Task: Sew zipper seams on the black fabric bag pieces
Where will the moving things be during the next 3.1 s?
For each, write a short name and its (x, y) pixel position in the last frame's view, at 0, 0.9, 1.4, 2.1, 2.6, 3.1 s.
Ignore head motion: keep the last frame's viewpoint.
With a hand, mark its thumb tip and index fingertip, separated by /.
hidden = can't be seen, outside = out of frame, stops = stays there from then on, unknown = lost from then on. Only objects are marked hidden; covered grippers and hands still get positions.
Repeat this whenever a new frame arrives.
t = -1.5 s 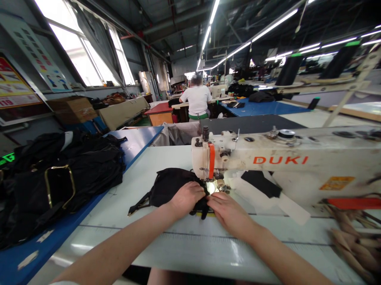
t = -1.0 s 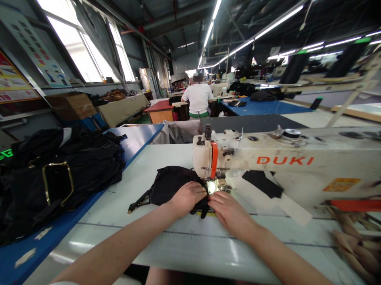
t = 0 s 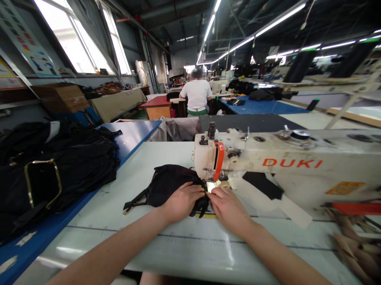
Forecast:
black zippered fabric bag piece: (174, 186) (174, 181) (175, 176) (163, 202) (158, 223) hidden
left hand: (198, 198)/(207, 196) (196, 194)/(206, 191) (196, 187)/(205, 186) (187, 222)/(200, 216) (122, 220)/(128, 216) outside
right hand: (212, 199)/(207, 198) (213, 199)/(207, 198) (216, 199)/(210, 200) (207, 216)/(198, 216) (196, 246)/(190, 242) outside

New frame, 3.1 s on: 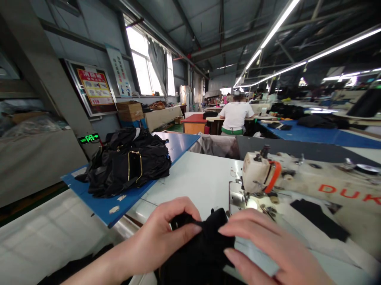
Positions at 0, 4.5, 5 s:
black zippered fabric bag piece: (196, 252) (196, 250) (201, 210)
left hand: (198, 225)/(198, 227) (195, 221)/(193, 226) (232, 205)/(231, 207)

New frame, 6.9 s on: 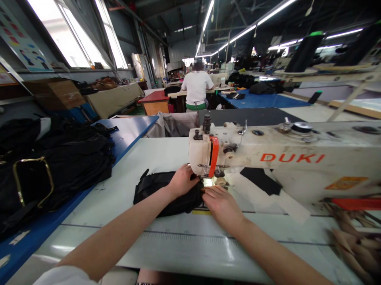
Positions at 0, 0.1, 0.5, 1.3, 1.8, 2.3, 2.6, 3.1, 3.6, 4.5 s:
left hand: (198, 177)/(200, 173) (198, 178)/(201, 174) (197, 178)/(201, 174) (173, 183)/(172, 178) (184, 180)/(183, 176) (189, 173)/(189, 170) (192, 179)/(192, 176) (187, 181)/(193, 183) (194, 190)/(198, 191) (198, 192)/(197, 193)
right hand: (205, 198)/(203, 201) (206, 199)/(203, 201) (205, 199)/(204, 201) (207, 202)/(201, 206) (207, 203)/(196, 202) (207, 204)/(195, 201) (208, 205)/(196, 201) (208, 204)/(196, 202) (208, 207)/(196, 201) (207, 210)/(197, 203)

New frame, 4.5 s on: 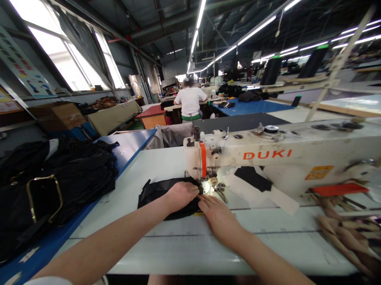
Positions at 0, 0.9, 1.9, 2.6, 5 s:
left hand: (197, 195)/(196, 197) (196, 195)/(195, 195) (199, 200)/(200, 195) (199, 197)/(201, 192) (31, 198)/(27, 196)
right hand: (206, 211)/(197, 206) (206, 210)/(196, 205) (208, 196)/(202, 195) (207, 196)/(203, 197) unknown

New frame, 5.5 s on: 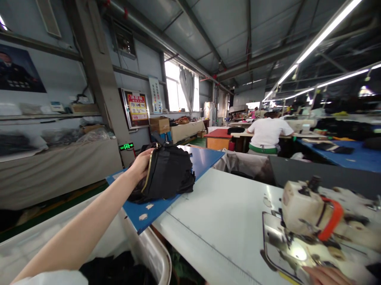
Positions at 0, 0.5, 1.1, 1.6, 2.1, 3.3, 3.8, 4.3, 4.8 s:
black zippered fabric bag piece: (189, 206) outside outside outside outside outside (244, 189) (237, 221) (237, 222)

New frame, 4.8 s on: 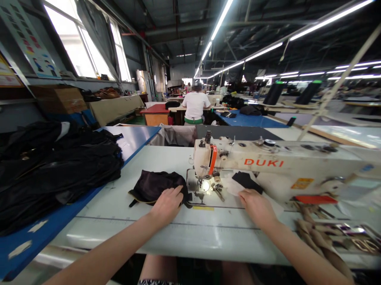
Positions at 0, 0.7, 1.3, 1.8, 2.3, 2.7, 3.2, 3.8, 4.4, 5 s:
black zippered fabric bag piece: (160, 188) (162, 186) (163, 186) (174, 182) (174, 184) (174, 185) (173, 185) (173, 185) (174, 180) (174, 178)
left hand: (178, 202)/(183, 200) (177, 199)/(183, 195) (177, 200)/(186, 194) (193, 199)/(196, 198) (195, 198)/(194, 198) (197, 199)/(196, 198) (196, 198)/(195, 199) (196, 201)/(197, 198) (193, 198)/(198, 192) (194, 195)/(198, 188)
right hand: (244, 196)/(241, 200) (232, 196)/(229, 197) (202, 201)/(198, 200) (208, 203)/(205, 206) (208, 203)/(204, 205) (211, 203)/(205, 205) (211, 204)/(205, 206) (208, 203)/(203, 203) (208, 196)/(203, 197) (207, 193)/(203, 192)

